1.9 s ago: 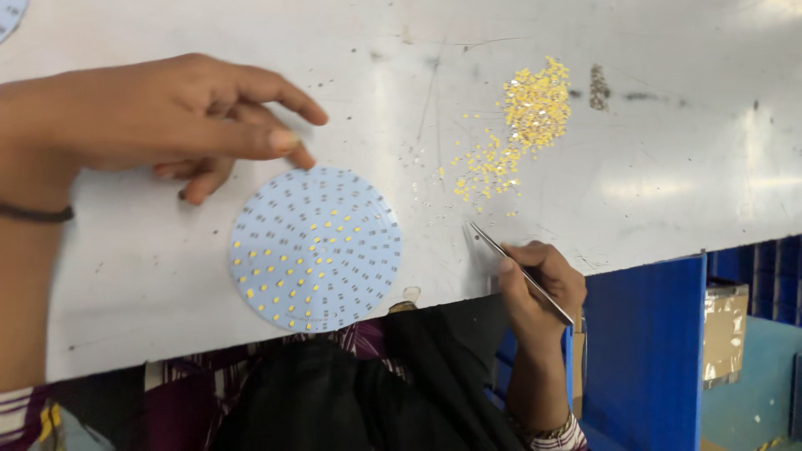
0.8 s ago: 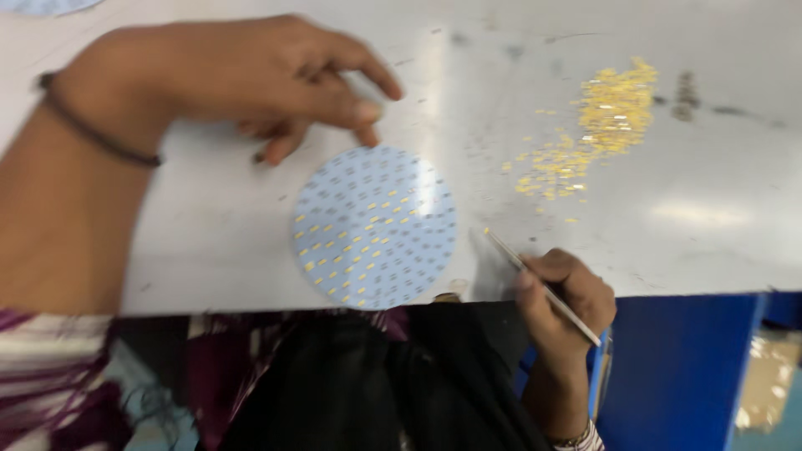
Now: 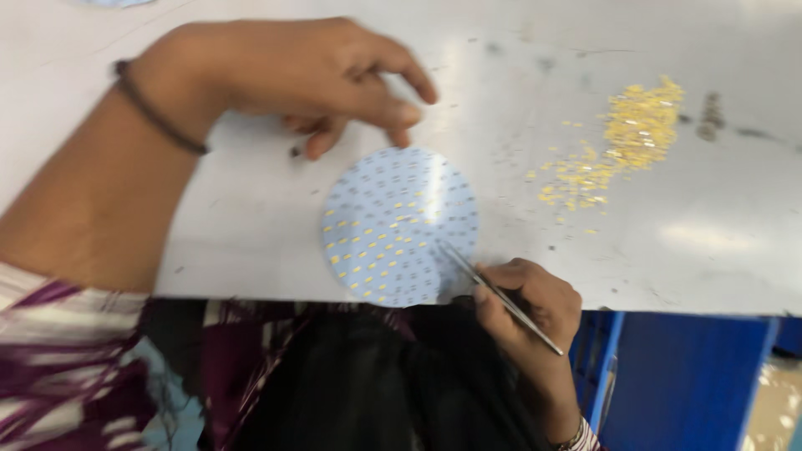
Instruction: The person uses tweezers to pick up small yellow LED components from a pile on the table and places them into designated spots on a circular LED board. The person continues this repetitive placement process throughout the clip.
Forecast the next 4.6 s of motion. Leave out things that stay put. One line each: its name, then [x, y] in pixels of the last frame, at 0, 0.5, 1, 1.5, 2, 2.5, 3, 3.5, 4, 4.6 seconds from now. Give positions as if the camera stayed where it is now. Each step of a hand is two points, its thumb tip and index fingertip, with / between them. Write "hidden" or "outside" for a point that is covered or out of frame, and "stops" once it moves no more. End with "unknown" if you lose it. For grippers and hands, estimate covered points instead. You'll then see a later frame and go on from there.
metal tweezers: [503, 298] [607, 289] [608, 288] [598, 290] [494, 284] [490, 280] [650, 270] [584, 304] [596, 303] [600, 289]
small yellow LED chip: hidden [561, 226] [566, 227] [545, 231] [422, 240] [420, 241] [420, 244] [419, 248] hidden hidden
left hand: [404, 123]/[427, 99] [425, 128]/[422, 100] [427, 133]/[422, 102] [422, 134]/[439, 104] [433, 147]/[441, 109] [436, 146]/[442, 111] [427, 145]/[444, 108] [433, 145]/[439, 107] [428, 145]/[430, 110] [424, 147]/[428, 112]
right hand: [483, 284]/[492, 274] [592, 272]/[598, 268] [592, 269]/[601, 264] [577, 270]/[581, 264] [462, 278]/[476, 262] [461, 277]/[472, 259] [645, 246]/[648, 244] [560, 278]/[567, 277] [582, 279]/[592, 278] [583, 269]/[595, 264]

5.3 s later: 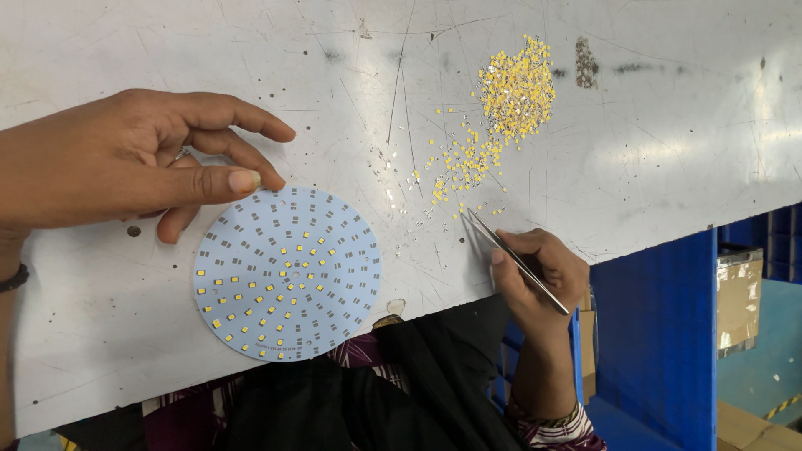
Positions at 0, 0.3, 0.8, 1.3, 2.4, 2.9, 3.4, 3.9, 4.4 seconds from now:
metal tweezers: [516, 261] [511, 270] [422, 312] [524, 234] [485, 278] [435, 303] [490, 279] [477, 283] [433, 299]
small yellow LED chip: [462, 208] [456, 217] [351, 278] stops
small yellow LED chip: hidden hidden hidden hidden [425, 233] [359, 280] stops
small yellow LED chip: hidden hidden hidden hidden hidden hidden [409, 248] [406, 250] [356, 276]
left hand: [273, 182]/[281, 136] [267, 177]/[290, 128] [259, 175]/[278, 121] [255, 186]/[293, 131] [281, 175]/[293, 124] [247, 185]/[279, 134] [256, 181]/[285, 127] [252, 178]/[286, 125] [252, 188]/[279, 133]
right hand: [495, 247]/[502, 239] [488, 252]/[494, 246] [390, 306]/[406, 292] [501, 214]/[501, 212] [459, 267]/[474, 261] [406, 304]/[418, 290] [457, 273]/[470, 262] [451, 282]/[463, 268] [406, 298]/[414, 282]

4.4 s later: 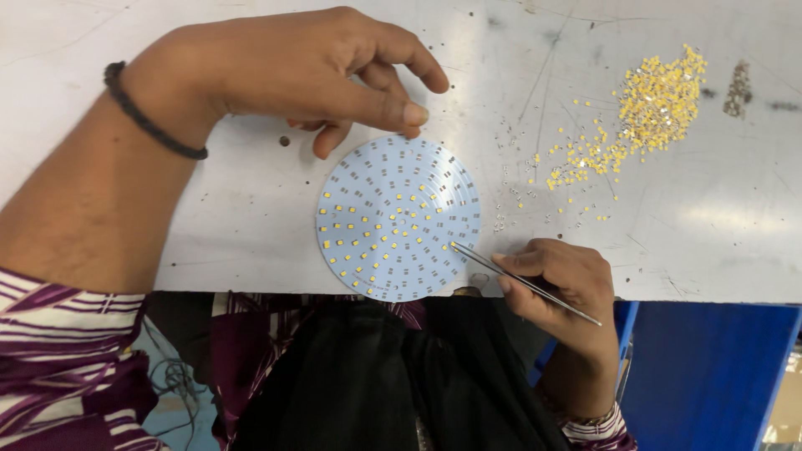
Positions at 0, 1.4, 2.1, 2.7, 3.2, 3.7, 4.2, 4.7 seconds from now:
metal tweezers: [526, 284] [581, 257] [580, 262] [523, 263] [501, 264] [626, 236] [581, 256] [563, 285]
small yellow LED chip: hidden [519, 205] [519, 205] [445, 229] hidden hidden hidden hidden
left hand: [412, 127]/[433, 85] [432, 124]/[442, 82] [423, 124]/[446, 82] [415, 126]/[430, 85] [411, 132]/[425, 88] [439, 125]/[442, 85] [427, 130]/[435, 87] [413, 129]/[440, 90]
right hand: [497, 276]/[509, 264] [556, 245]/[568, 236] [552, 248]/[563, 237] [493, 261]/[499, 243] [472, 265]/[477, 246] [615, 211]/[624, 207] [558, 237]/[567, 228] [526, 266]/[537, 254]

